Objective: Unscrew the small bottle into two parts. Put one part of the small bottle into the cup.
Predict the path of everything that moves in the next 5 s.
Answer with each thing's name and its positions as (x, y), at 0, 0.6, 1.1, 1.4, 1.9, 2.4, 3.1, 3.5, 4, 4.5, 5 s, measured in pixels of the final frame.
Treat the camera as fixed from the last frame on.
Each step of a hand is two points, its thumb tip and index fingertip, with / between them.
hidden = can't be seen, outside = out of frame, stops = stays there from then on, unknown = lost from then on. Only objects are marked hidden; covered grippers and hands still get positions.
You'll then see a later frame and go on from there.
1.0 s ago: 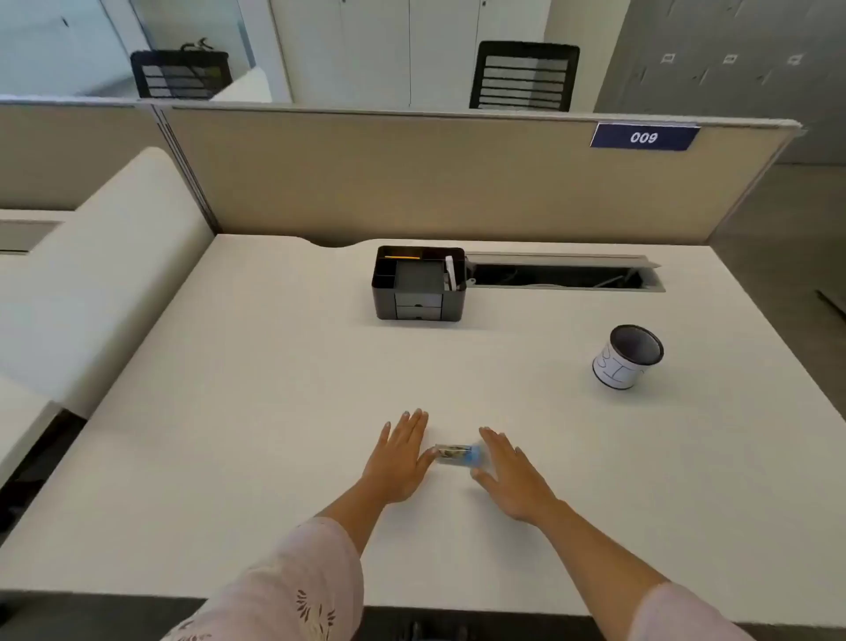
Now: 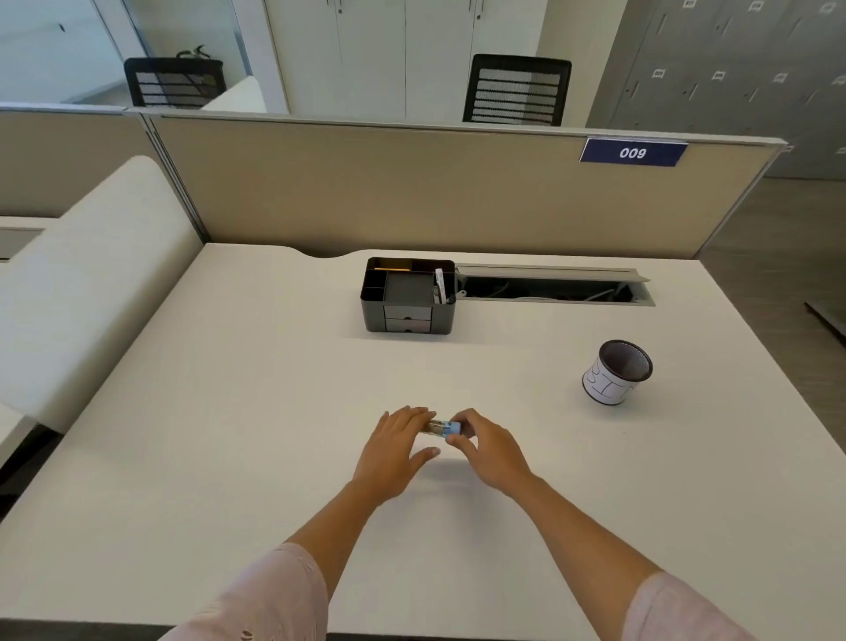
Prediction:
small clear blue bottle body: (438, 427) (448, 398) (451, 403) (439, 387) (417, 386) (437, 373) (592, 332) (646, 363) (640, 366) (643, 357) (647, 356)
small blue bottle cap: (455, 428) (462, 413) (468, 399) (472, 390) (457, 461) (450, 449) hidden hidden hidden hidden hidden
left hand: (437, 446)/(432, 413) (439, 383)/(440, 404) (447, 382)/(444, 417) (425, 364)/(438, 412) (411, 385)/(421, 403) (430, 373)/(443, 387) (579, 342)/(584, 345) (614, 385)/(608, 353) (602, 402)/(611, 364) stops
right hand: (449, 435)/(452, 426) (463, 376)/(469, 411) (470, 376)/(475, 402) (479, 372)/(472, 400) (448, 465)/(465, 457) (460, 416)/(465, 425) (601, 350)/(585, 346) (655, 370)/(659, 374) (653, 374)/(647, 358) (658, 369)/(643, 354) (658, 357)/(651, 345)

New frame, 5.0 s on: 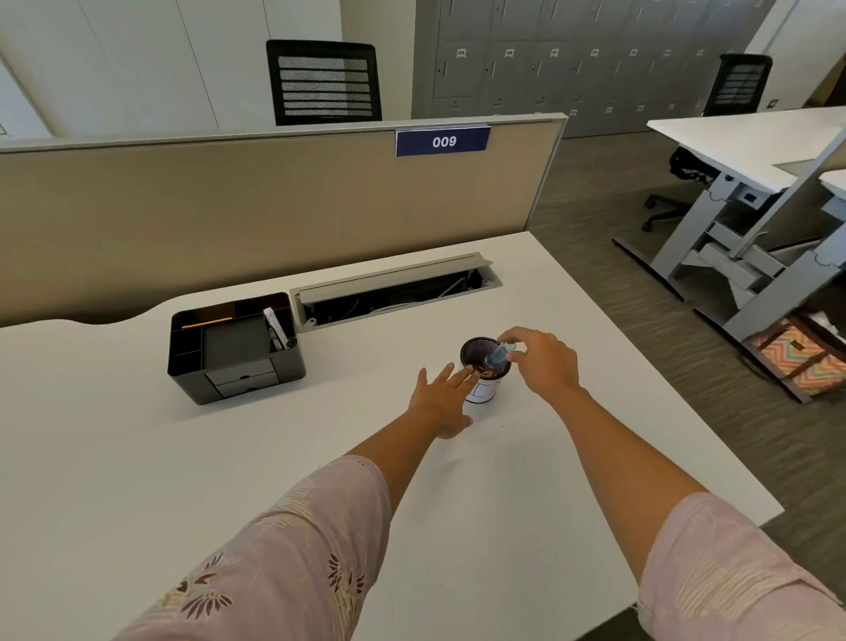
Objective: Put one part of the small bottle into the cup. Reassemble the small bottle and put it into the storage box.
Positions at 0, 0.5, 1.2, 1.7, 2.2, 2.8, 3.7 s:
small clear blue bottle body: (501, 354) (479, 349) (358, 496) (354, 498) (316, 477) (303, 472) (277, 464)
small blue bottle cap: hidden hidden (329, 532) (301, 506) (282, 487) (267, 491) (238, 487)
left hand: (472, 416)/(473, 368) (458, 409)/(453, 363) (353, 533)/(331, 487) (319, 502)/(317, 499) (283, 474)/(289, 479) (262, 469)/(279, 472) (238, 466)/(254, 460)
right hand: (511, 352)/(502, 341) (495, 343)/(496, 334) (379, 485)/(377, 489) (377, 492)/(373, 493) (338, 475)/(338, 469) (332, 473)/(315, 463) (299, 458)/(292, 456)

